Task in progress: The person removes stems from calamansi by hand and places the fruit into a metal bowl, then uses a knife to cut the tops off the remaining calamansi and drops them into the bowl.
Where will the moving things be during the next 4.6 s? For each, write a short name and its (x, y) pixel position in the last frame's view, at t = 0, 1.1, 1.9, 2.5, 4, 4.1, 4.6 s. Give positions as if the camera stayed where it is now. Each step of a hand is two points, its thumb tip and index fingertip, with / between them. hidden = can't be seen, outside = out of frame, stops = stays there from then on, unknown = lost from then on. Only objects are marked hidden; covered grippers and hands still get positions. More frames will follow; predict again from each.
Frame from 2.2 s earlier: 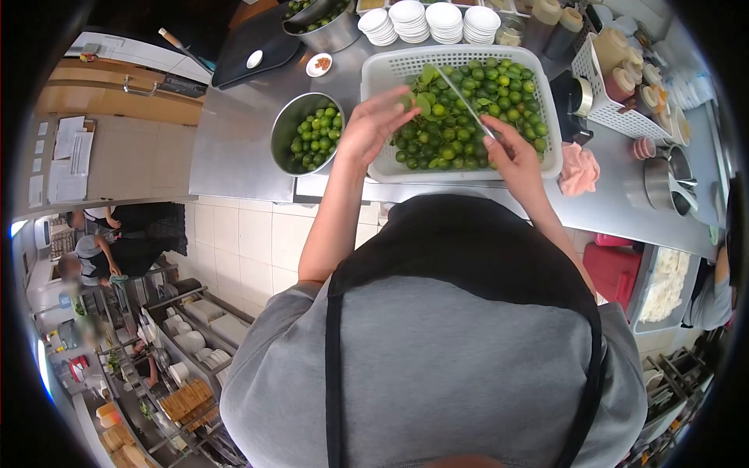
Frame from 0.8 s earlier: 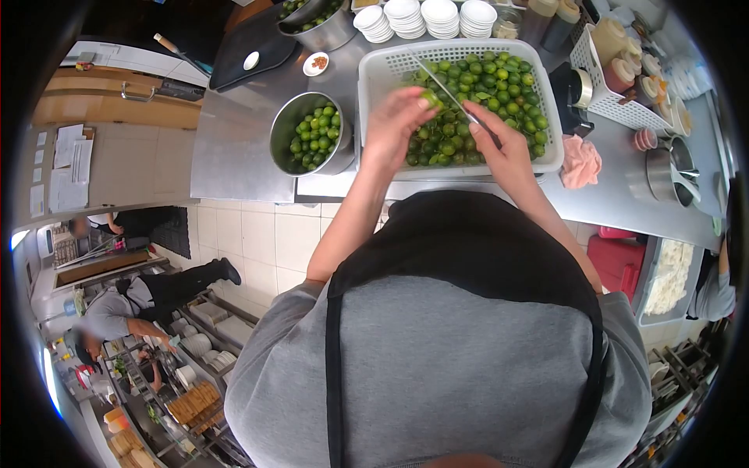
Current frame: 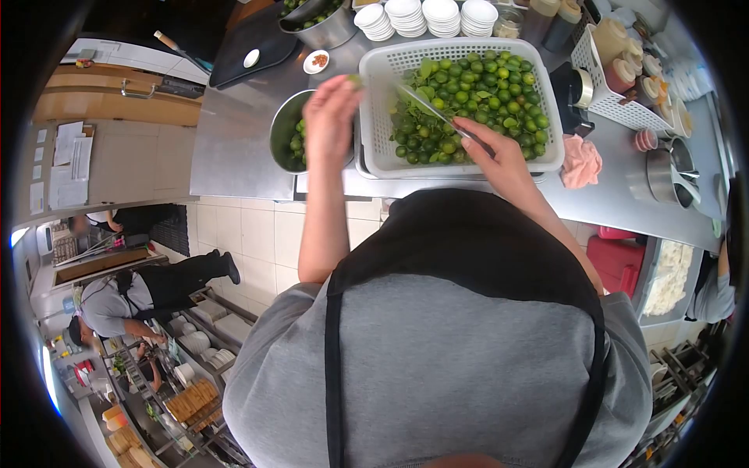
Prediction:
kitchen knife: (446, 119) (448, 115) (449, 110) (470, 105) (456, 102) (452, 110) (463, 95)
green calamansi: hidden (404, 85) (410, 84) (305, 107) hidden hidden hidden
green calamansi: hidden hidden hidden hidden (421, 91) (416, 88) (445, 100)
left hand: (346, 81)/(348, 74) (404, 85)/(402, 70) (413, 87)/(406, 74) (314, 103)/(304, 98) (415, 90)/(417, 78) (414, 87)/(414, 75) (444, 105)/(438, 90)
right hand: (466, 138)/(460, 118) (465, 134)/(459, 114) (467, 131)/(461, 111) (484, 126)/(480, 109) (471, 124)/(465, 106) (471, 129)/(463, 110) (475, 114)/(471, 96)

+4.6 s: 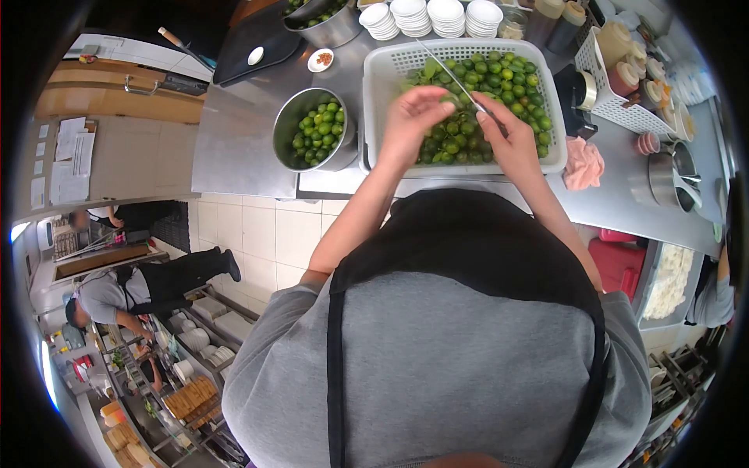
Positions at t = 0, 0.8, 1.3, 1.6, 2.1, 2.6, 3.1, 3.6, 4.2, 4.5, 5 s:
kitchen knife: (468, 96) (451, 113) (482, 102) (494, 101) (456, 114) (466, 99) (454, 110) (460, 113) (481, 107) (457, 112) (459, 107)
green calamansi: (449, 101) (403, 90) hidden hidden hidden hidden hidden hidden hidden hidden hidden
green calamansi: hidden hidden hidden (442, 81) (413, 85) (448, 106) (426, 92) (311, 95) hidden hidden hidden
green calamansi: hidden hidden hidden hidden hidden hidden hidden hidden (450, 114) (425, 94) (443, 100)
left hand: (448, 106)/(443, 90) (387, 79)/(393, 77) (423, 102)/(425, 95) (436, 91)/(438, 78) (409, 85)/(408, 73) (442, 106)/(442, 90) (428, 95)/(425, 83) (321, 91)/(311, 83) (450, 114)/(452, 108) (420, 94)/(423, 84) (437, 97)/(436, 87)
right hand: (479, 114)/(475, 97) (467, 129)/(462, 109) (497, 125)/(494, 106) (507, 128)/(505, 110) (474, 136)/(470, 115) (480, 123)/(476, 105) (471, 131)/(466, 111) (480, 134)/(474, 113) (493, 132)/(490, 112) (479, 136)/(473, 115) (476, 129)/(471, 110)

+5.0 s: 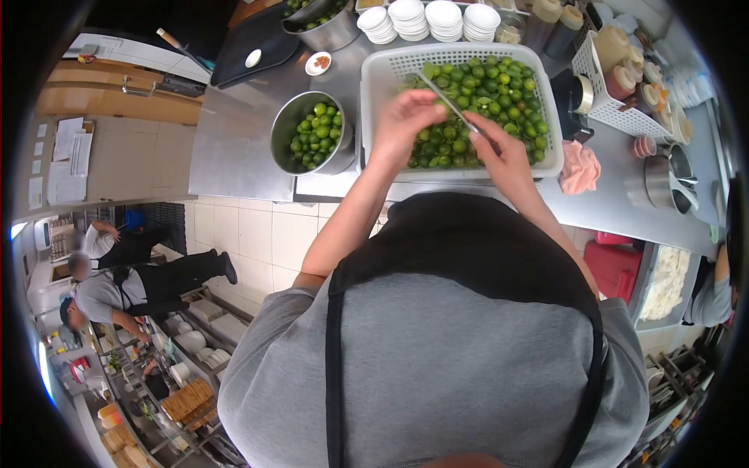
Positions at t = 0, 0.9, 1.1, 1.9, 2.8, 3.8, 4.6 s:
green calamansi: (440, 105) (412, 95) (350, 86) hidden hidden hidden hidden
green calamansi: hidden hidden hidden (415, 102) (428, 97) (289, 115) hidden
left hand: (435, 102)/(434, 92) (402, 88)/(408, 83) (342, 86)/(345, 82) (412, 111)/(413, 92) (428, 106)/(426, 91) (307, 106)/(296, 98) (399, 98)/(405, 86)

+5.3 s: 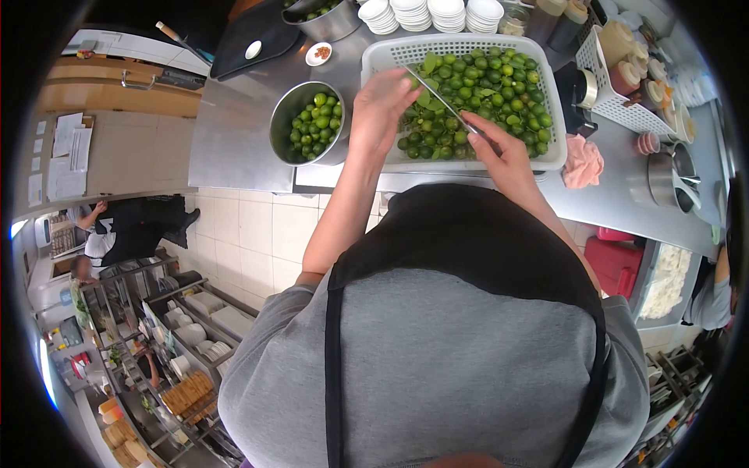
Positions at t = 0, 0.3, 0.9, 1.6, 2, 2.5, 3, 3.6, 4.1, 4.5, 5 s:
kitchen knife: (457, 109) (451, 113) (466, 95) (445, 105) (466, 106) (480, 101) (446, 113) (451, 108) (445, 105) (458, 114) (473, 100)
green calamansi: (413, 84) (412, 84) (446, 105) (425, 91) (294, 105) hidden hidden hidden hidden hidden hidden
green calamansi: hidden hidden hidden hidden hidden (411, 119) (403, 83) (407, 77) (421, 89) (321, 86) hidden
left hand: (404, 78)/(405, 69) (404, 77)/(405, 67) (436, 106)/(437, 91) (414, 87)/(418, 81) (304, 100)/(289, 92) (408, 124)/(409, 110) (402, 85)/(399, 72) (409, 80)/(404, 67) (419, 89)/(421, 82) (319, 86)/(314, 79) (415, 134)/(413, 130)

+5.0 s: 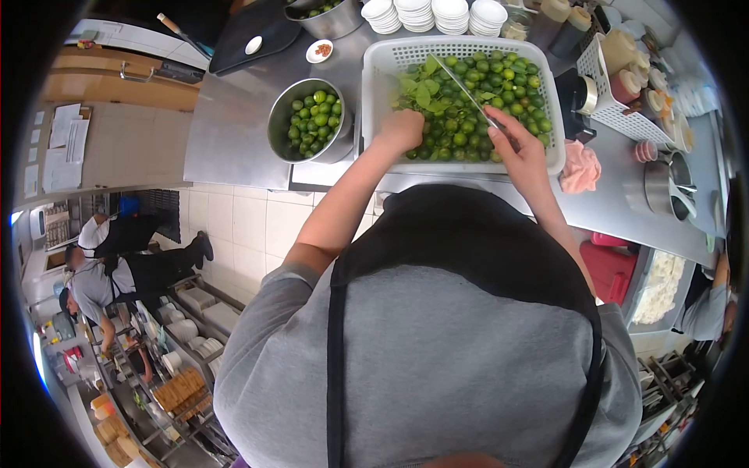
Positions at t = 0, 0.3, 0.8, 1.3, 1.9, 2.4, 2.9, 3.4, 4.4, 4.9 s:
kitchen knife: (475, 103) (474, 102) (449, 120) (456, 108) (449, 115) (442, 116) (461, 116) (466, 109) (450, 116) (464, 112)
green calamansi: hidden (416, 102) (407, 89) (448, 114) (411, 84) (388, 81) hidden hidden hidden hidden
green calamansi: hidden (407, 148) (407, 148) (407, 148) (407, 148) (407, 148) (409, 121) (412, 94) (399, 80) hidden
left hand: (413, 135)/(412, 131) (413, 112)/(422, 93) (407, 89)/(405, 76) (446, 121)/(446, 103) (413, 88)/(408, 75) (370, 82)/(380, 76) (405, 139)/(400, 134) (410, 107)/(416, 88) (380, 77)/(389, 73) (406, 135)/(405, 129)
right hand: (491, 128)/(489, 108) (489, 128)/(486, 108) (469, 143)/(464, 122) (472, 133)/(469, 110) (470, 139)/(465, 120) (463, 136)/(460, 115) (478, 139)/(476, 120) (481, 132)/(477, 113) (467, 133)/(463, 113) (479, 132)/(476, 114)

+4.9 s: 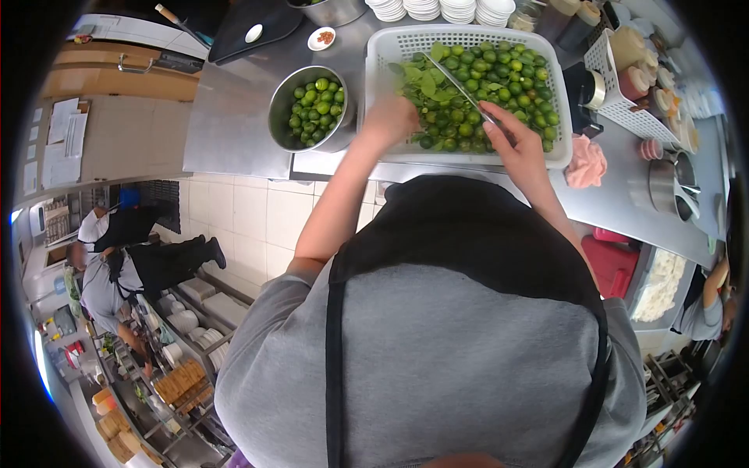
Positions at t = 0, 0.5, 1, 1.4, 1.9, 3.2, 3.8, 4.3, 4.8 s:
kitchen knife: (472, 102) (470, 100) (466, 98) (455, 106) (457, 108) (483, 100) (460, 101) (477, 97) (457, 103)
green calamansi: (426, 142) (422, 114) (417, 84) (423, 79) (407, 69) hidden hidden hidden hidden
green calamansi: hidden hidden hidden hidden hidden (430, 114) (422, 80) (433, 79) (423, 73)
left hand: (410, 124)/(410, 118) (424, 144)/(426, 132) (413, 85)/(415, 74) (417, 76)/(416, 68) (413, 70)/(404, 58) (418, 121)/(423, 110) (412, 77)/(416, 67) (427, 82)/(428, 65) (426, 77)/(417, 62)
right hand: (488, 123)/(485, 104) (485, 121)/(483, 101) (485, 126)/(482, 105) (477, 133)/(472, 110) (480, 135)/(475, 113) (500, 128)/(498, 109) (475, 124)/(467, 106) (486, 113)/(483, 95) (476, 126)/(470, 104)

